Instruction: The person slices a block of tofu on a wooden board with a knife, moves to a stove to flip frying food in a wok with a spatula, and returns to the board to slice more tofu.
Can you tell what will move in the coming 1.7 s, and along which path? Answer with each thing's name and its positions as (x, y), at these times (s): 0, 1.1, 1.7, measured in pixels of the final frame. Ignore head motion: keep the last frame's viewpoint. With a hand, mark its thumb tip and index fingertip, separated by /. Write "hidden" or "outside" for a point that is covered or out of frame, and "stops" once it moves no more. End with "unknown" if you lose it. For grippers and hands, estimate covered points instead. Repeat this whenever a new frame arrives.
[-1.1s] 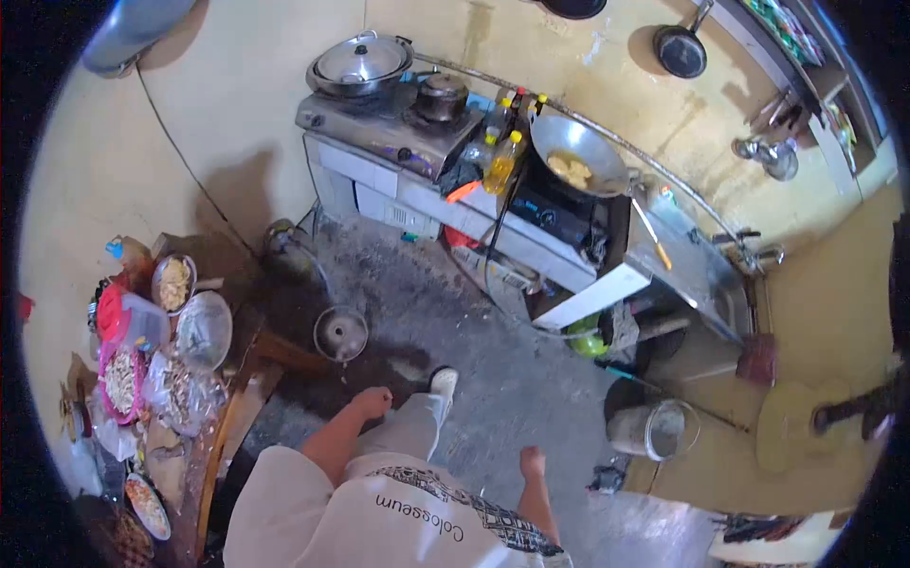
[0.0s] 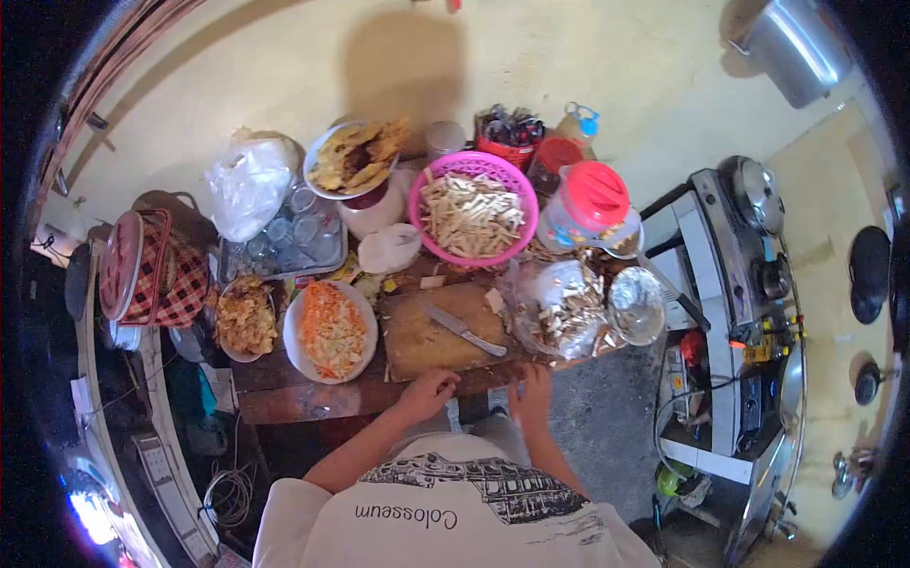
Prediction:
steel kitchen knife: (464, 331) (515, 361) (510, 375)
small round pale tofu piece: hidden (441, 297) (445, 322)
left hand: (453, 390)/(454, 381) (444, 312)/(435, 291) (445, 336)/(438, 313)

